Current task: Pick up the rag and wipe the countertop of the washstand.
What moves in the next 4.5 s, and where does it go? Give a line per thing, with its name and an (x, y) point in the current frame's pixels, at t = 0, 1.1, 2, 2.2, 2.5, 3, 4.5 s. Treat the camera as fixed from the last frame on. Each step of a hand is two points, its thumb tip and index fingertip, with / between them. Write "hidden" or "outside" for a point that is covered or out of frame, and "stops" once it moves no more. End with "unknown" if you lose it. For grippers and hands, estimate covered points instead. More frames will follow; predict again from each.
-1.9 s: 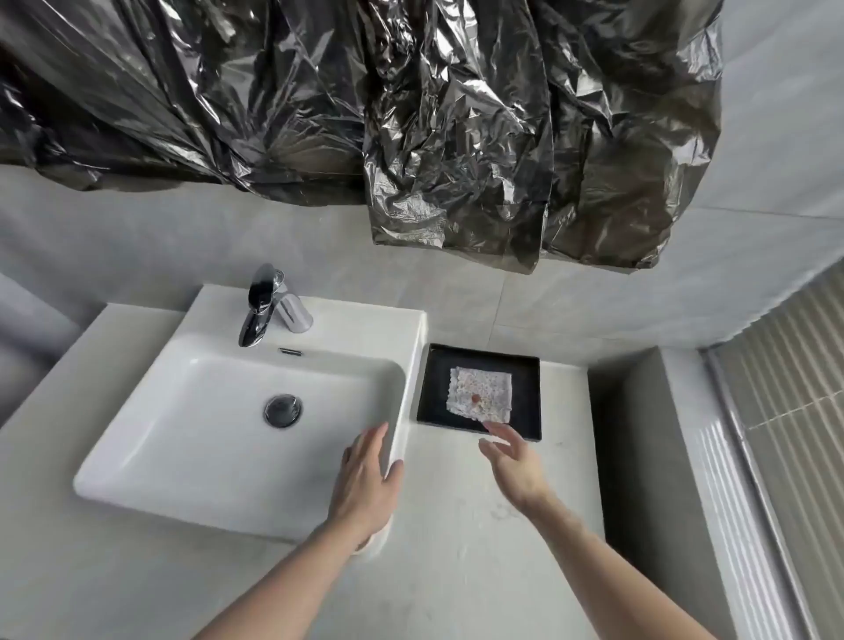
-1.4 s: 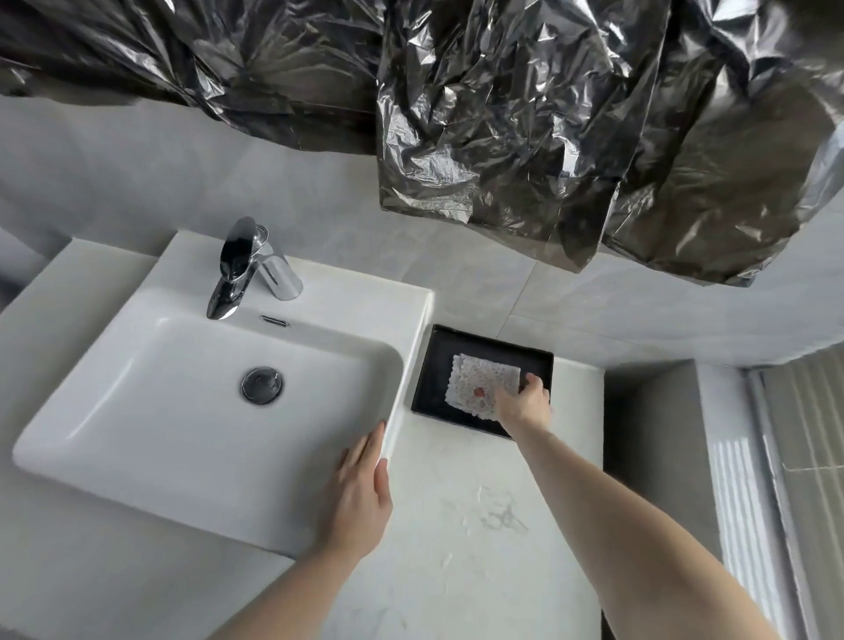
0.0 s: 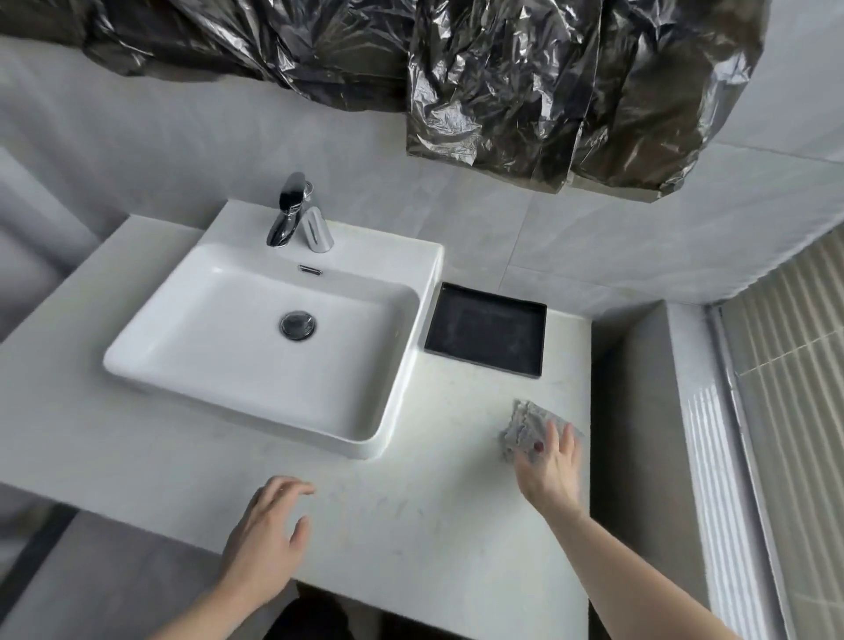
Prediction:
small grey-white patterned rag: (535, 431) (488, 412) (444, 397) (500, 409) (537, 427) (448, 414) (486, 447)
left hand: (302, 523)/(315, 494) (307, 519)/(216, 477) stops
right hand: (520, 450)/(546, 422) (481, 425)/(492, 409) (419, 402)/(436, 374) (478, 407)/(499, 386) (533, 429)/(531, 410) (429, 419)/(438, 394) (488, 458)/(482, 438)

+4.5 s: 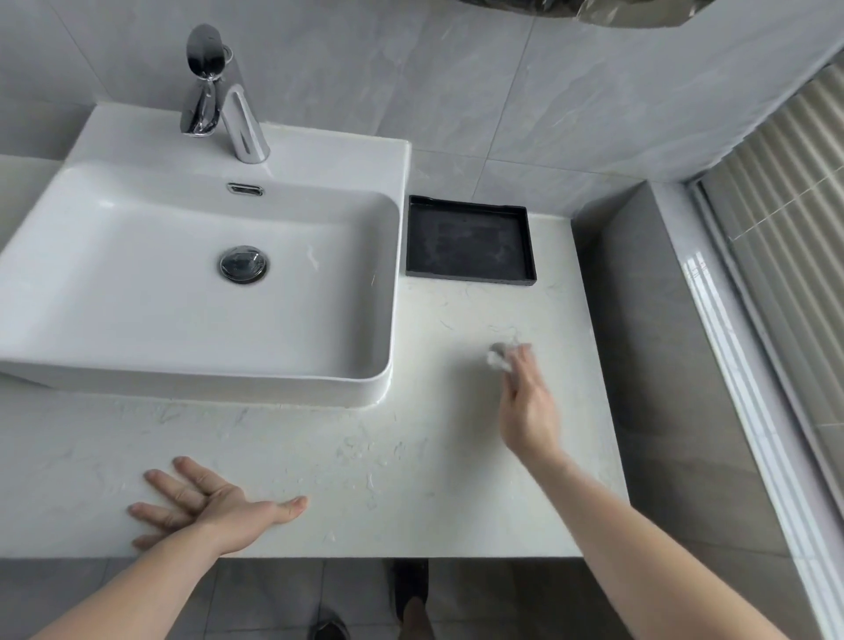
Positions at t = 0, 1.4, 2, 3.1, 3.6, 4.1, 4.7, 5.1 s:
small grey-white patterned rag: (506, 359) (468, 425) (513, 429) (443, 490) (614, 508) (452, 481) (590, 492) (536, 463)
right hand: (507, 372)/(495, 352) (438, 429)/(448, 391) (514, 442)/(501, 414) (423, 508)/(414, 465) (596, 522)/(594, 481) (419, 499)/(415, 456) (555, 491)/(573, 454) (501, 456)/(534, 428)

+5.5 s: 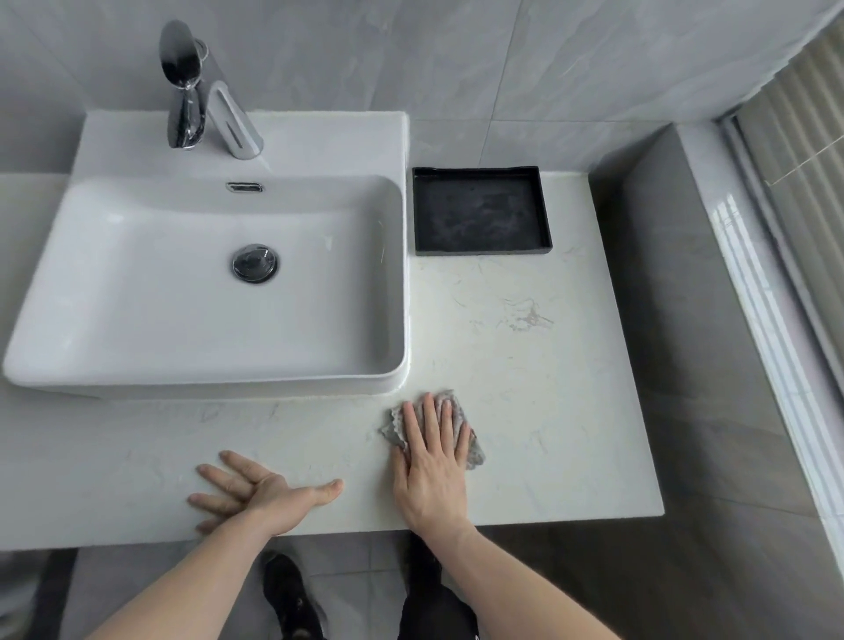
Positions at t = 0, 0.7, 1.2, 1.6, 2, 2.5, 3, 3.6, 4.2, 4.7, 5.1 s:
small grey-white patterned rag: (433, 428) (453, 423) (286, 450) (432, 419) (265, 430) (366, 418) (322, 417) (282, 452) (260, 443) (316, 448) (405, 457)
left hand: (355, 478)/(233, 462) (336, 487)/(223, 461) (92, 473)/(79, 439) (56, 463)/(36, 428) stops
right hand: (404, 451)/(411, 405) (437, 433)/(485, 407) (303, 473)/(302, 425) (429, 436)/(452, 407) (267, 448)/(286, 409) (370, 440)/(374, 408) (314, 438)/(345, 407) (300, 467)/(269, 445) (257, 471)/(266, 427) (324, 466)/(312, 433) (399, 486)/(414, 447)

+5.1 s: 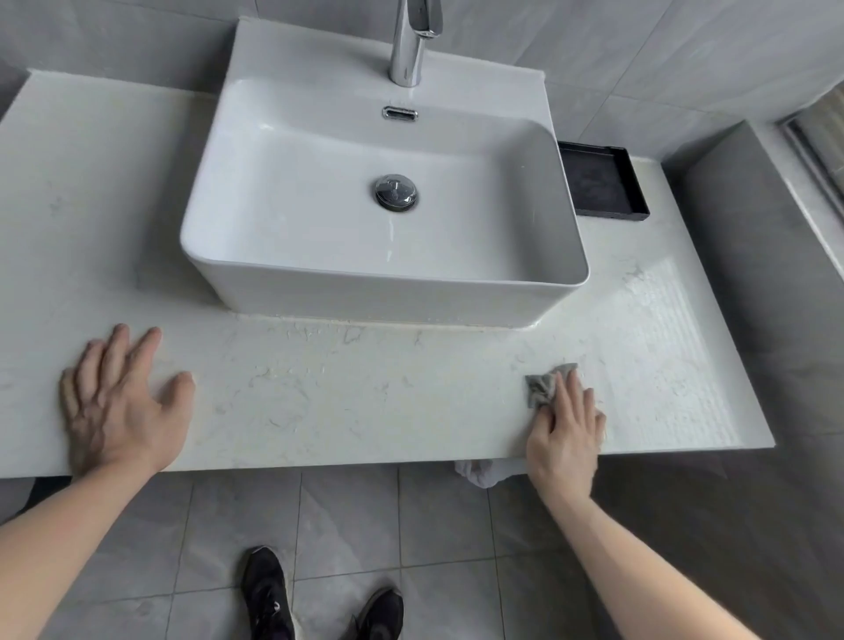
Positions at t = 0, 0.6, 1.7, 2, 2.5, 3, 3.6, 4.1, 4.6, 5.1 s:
small grey-white patterned rag: (551, 387) (405, 414) (308, 421) (554, 349) (394, 364) (422, 373) (435, 320) (369, 317) (375, 317) (303, 324)
right hand: (548, 414)/(559, 377) (418, 433)/(407, 393) (335, 441)/(310, 401) (562, 376)/(556, 337) (387, 387)/(390, 344) (442, 397)/(431, 359) (413, 330)/(448, 322) (352, 340)/(360, 313) (360, 331)/(395, 323) (287, 342)/(288, 311)

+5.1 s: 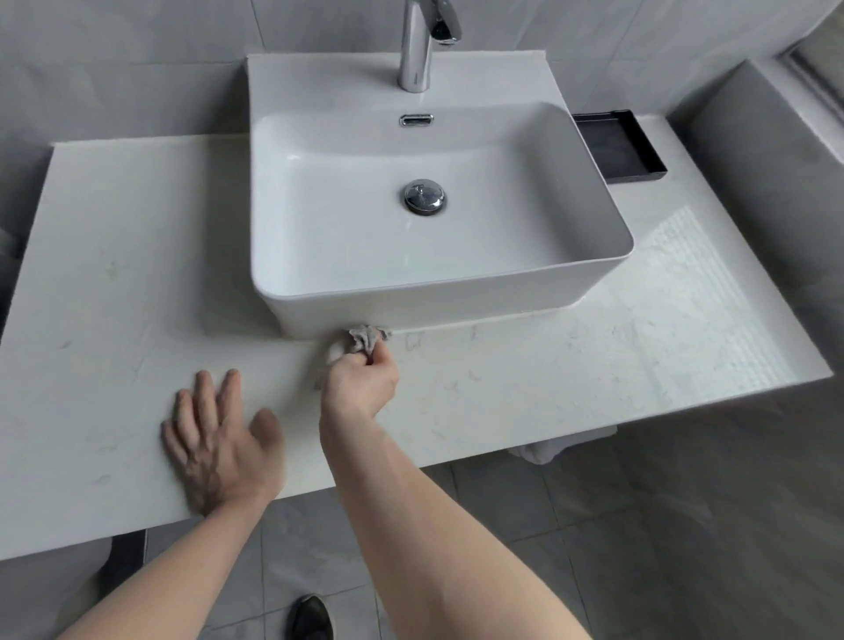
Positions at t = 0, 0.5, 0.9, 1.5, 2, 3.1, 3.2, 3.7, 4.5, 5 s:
small grey-white patterned rag: (367, 340) (501, 327) (391, 372) (507, 366) (323, 446) (168, 499) (194, 485) (382, 364) (384, 352) (194, 380)
left hand: (263, 419)/(232, 379) (258, 417)/(227, 380) (249, 418)/(228, 380) (247, 421)/(232, 382) (236, 424)/(234, 388) outside outside outside stops
right hand: (356, 360)/(349, 331) (514, 341)/(498, 319) (383, 399)/(366, 360) (525, 397)/(509, 353) (332, 479)/(305, 431) (185, 519)/(144, 496) (223, 495)/(181, 466) (362, 379)/(390, 346) (382, 371)/(388, 343) (195, 413)/(209, 367)

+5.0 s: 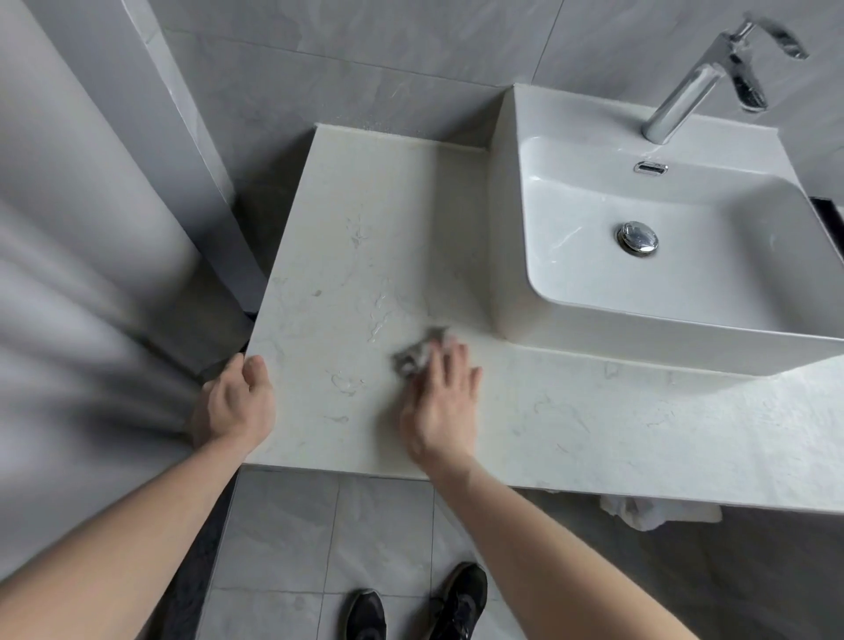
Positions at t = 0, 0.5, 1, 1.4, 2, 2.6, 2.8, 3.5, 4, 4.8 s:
small grey-white patterned rag: (423, 354) (513, 370) (421, 368) (400, 407) (377, 381) (498, 378) (572, 378) (394, 404) (489, 372) (453, 309)
left hand: (245, 359)/(253, 382) (245, 359)/(254, 382) (246, 359)/(252, 384) (247, 360)/(252, 375) (247, 356)/(249, 371) (245, 354)/(255, 381) (247, 355)/(255, 379) (247, 358)/(254, 386) (248, 355)/(251, 373) (248, 351)/(248, 356)
right hand: (421, 384)/(435, 346) (523, 395)/(519, 360) (427, 401)/(429, 360) (424, 430)/(395, 390) (377, 400)/(381, 367) (505, 392)/(490, 373) (571, 387)/(581, 371) (409, 420)/(392, 386) (492, 396)/(493, 363) (454, 319)/(459, 294)

